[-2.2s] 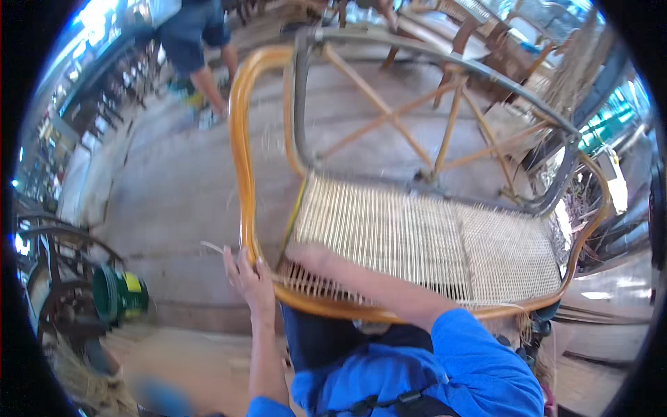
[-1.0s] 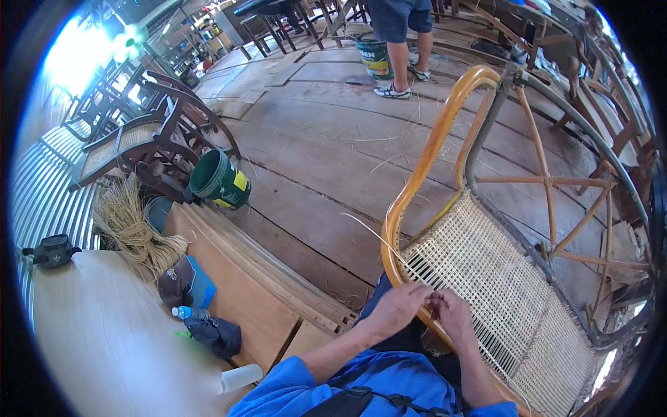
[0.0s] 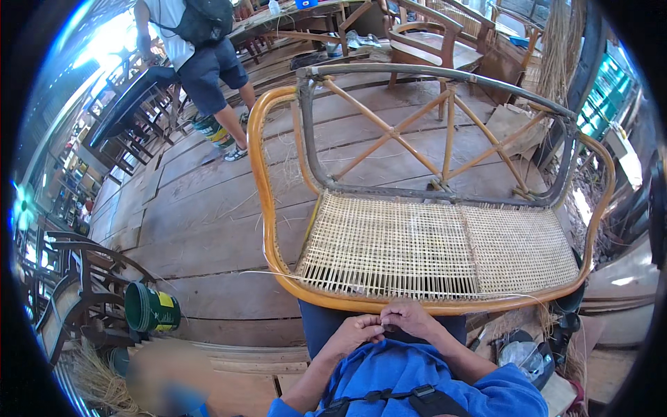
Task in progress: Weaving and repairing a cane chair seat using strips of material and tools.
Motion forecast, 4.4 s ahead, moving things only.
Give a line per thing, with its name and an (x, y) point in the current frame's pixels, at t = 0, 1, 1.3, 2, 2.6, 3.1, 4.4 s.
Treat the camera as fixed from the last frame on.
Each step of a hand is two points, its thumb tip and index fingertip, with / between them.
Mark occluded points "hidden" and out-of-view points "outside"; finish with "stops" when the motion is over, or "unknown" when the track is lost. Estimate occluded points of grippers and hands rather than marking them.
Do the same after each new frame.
long thin cane strip: (307, 280) (307, 280) (307, 280) (296, 268) (287, 266) (288, 273) (302, 277)
hammer with black wrapped handle: hidden (502, 369) (502, 369) (502, 369) (491, 375) (515, 355) (341, 287)
left hand: (380, 327)/(386, 322) (394, 308)/(396, 307) (411, 314)/(412, 312) (328, 269)/(328, 265) (302, 239)/(304, 232) (300, 248)/(298, 247) (301, 251)/(300, 250)
right hand: (384, 318)/(383, 318) (453, 330)/(451, 330) (439, 327)/(440, 325) (525, 338)/(521, 337) (491, 375)/(498, 370) (510, 359)/(517, 352) (336, 282)/(343, 285)

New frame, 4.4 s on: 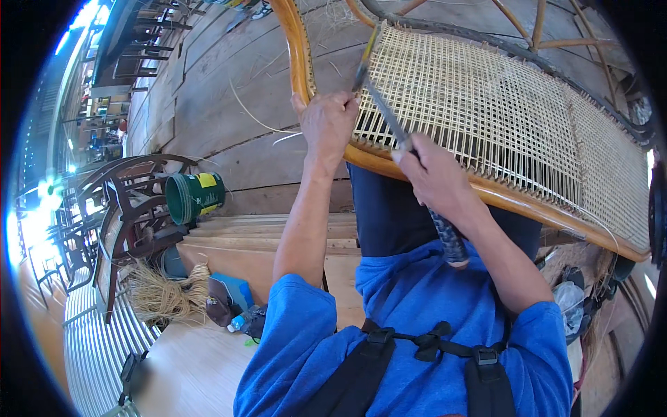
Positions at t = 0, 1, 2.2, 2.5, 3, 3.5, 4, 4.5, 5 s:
long thin cane strip: (354, 132) (344, 131) (324, 134) (321, 143) (348, 155) (336, 161) (361, 164) stops
hammer with black wrapped handle: (409, 156) (424, 152) (564, 292) (526, 297) (533, 297) hidden hidden hidden hidden
small knife with dark handle: (543, 266) (543, 266) (543, 266) (543, 266) (543, 266) (548, 269) (553, 272) (558, 274) (490, 198)
left hand: (351, 100)/(349, 99) (296, 120)/(296, 109) (318, 115)/(311, 119) (312, 132)/(309, 131) (323, 145)/(321, 138) (251, 149)/(259, 147) (372, 178)/(372, 182) (437, 208)/(440, 173) (432, 211)/(436, 178)
right hand: (402, 148)/(412, 153) (411, 152)/(418, 156) (544, 300)/(548, 299) (514, 304)/(524, 303) (516, 311)/(528, 312) (531, 267)/(535, 270) (540, 286)/(547, 274) (557, 289)/(550, 286) (493, 219)/(497, 208)

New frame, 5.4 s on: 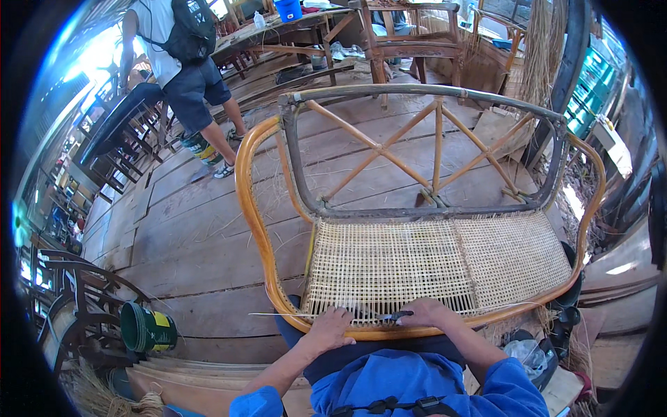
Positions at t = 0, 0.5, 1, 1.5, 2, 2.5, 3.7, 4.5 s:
small knife with dark handle: (394, 316) (435, 282) (432, 306) (435, 305) (520, 291) (489, 302) (493, 293) (486, 292)
left hand: (352, 341)/(350, 318) (359, 340)/(351, 322) (383, 342)/(381, 316) (391, 343)/(389, 322) (259, 300)/(262, 297) (257, 303)/(267, 303) (268, 300)/(272, 297) (190, 292)/(200, 292)
right hand: (399, 321)/(400, 315) (440, 290)/(436, 289) (443, 304)/(443, 310) (443, 306)/(444, 307) (510, 297)/(509, 303) (490, 313)/(498, 304) (494, 307)/(504, 298) (485, 308)/(495, 299)

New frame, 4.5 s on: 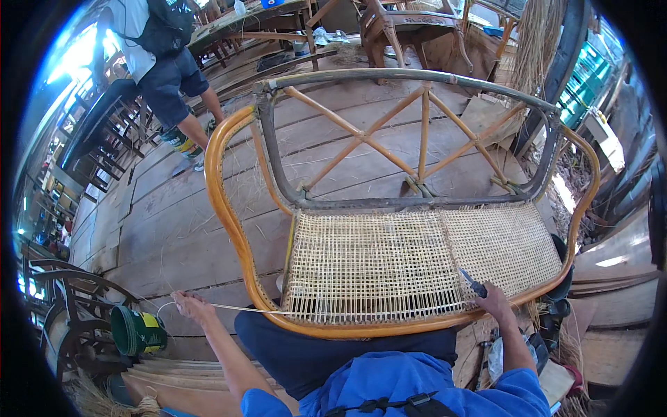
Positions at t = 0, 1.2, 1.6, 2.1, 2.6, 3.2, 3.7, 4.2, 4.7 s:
long thin cane strip: (276, 312) (255, 310) (259, 313) (285, 309) stops
small knife with dark handle: (474, 285) (472, 278) (479, 281) (460, 283) (464, 285) (462, 285) (465, 288) (463, 287) (476, 278)
left hand: (172, 294)/(182, 293) (131, 284)/(139, 291) (154, 296)/(164, 303) (327, 301)/(320, 296) (137, 169)/(145, 157) (391, 305)/(386, 293) (393, 319)/(379, 314) (430, 323)/(421, 309) (333, 318)/(327, 306)
right hand: (474, 301)/(484, 292) (473, 291)/(478, 284) (479, 295)/(486, 291) (464, 296)/(470, 288) (469, 299)/(474, 289) (464, 300)/(471, 291) (463, 306)/(471, 298) (463, 303)/(470, 296) (468, 290)/(475, 283)

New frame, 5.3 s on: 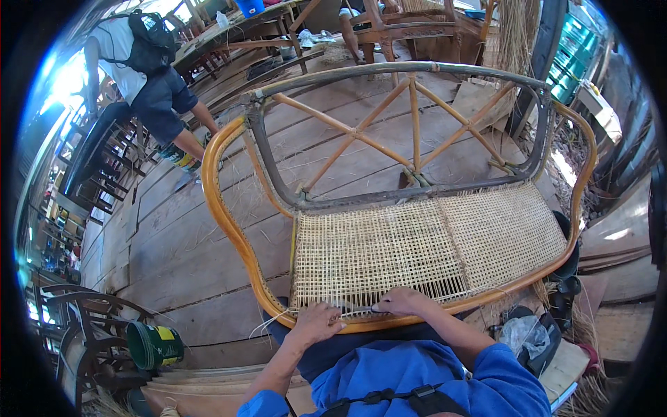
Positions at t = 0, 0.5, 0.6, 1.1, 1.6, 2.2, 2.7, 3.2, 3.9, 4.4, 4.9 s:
small knife with dark handle: (373, 309) (370, 308) (377, 296) (395, 275) (497, 254) (481, 250) (483, 257) (478, 256) (481, 252) (429, 285) (423, 271)
left hand: (343, 326)/(337, 314) (339, 330)/(335, 316) (338, 331)/(334, 317) (356, 328)/(349, 314) (346, 324)/(356, 323) (332, 308)/(336, 308) (341, 310)/(349, 309) (355, 309)/(358, 309) (404, 298)/(394, 287) (407, 306)/(401, 294) (373, 302)/(365, 293)
right hand: (372, 308)/(388, 308) (373, 301)/(384, 302) (377, 301)/(389, 303) (400, 281)/(398, 284) (494, 261)/(499, 257) (479, 261)/(485, 258) (478, 267)/(488, 258) (475, 266)/(482, 258) (477, 261)/(481, 256) (434, 282)/(434, 282) (430, 271)/(430, 273)

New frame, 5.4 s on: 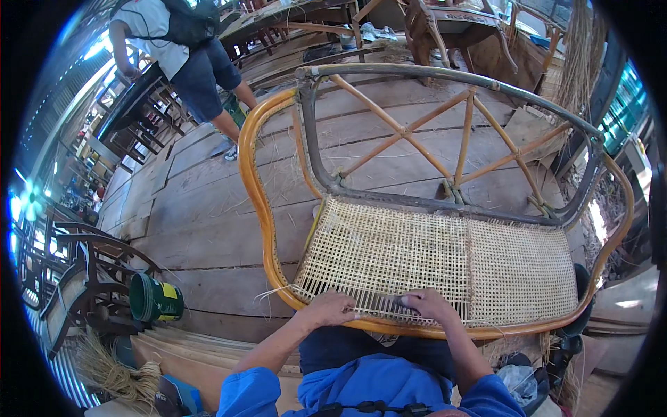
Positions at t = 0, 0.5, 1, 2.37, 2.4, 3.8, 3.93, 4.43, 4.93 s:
small knife with dark handle: (400, 301) (376, 300) (368, 290) (451, 311) (449, 317) (484, 295) stops
left hand: (357, 317)/(349, 309) (329, 304)/(320, 299) (329, 306)/(320, 301) (416, 338)/(418, 315) (415, 338)/(417, 315) (301, 44)/(280, 35) (212, 39)/(196, 44) (164, 100)/(159, 107) (255, 135)/(250, 145)
right hand: (400, 304)/(398, 305) (375, 300)/(377, 303) (375, 292)/(373, 296) (454, 323)/(460, 317) (453, 324)/(459, 317) (478, 304)/(485, 300) stops

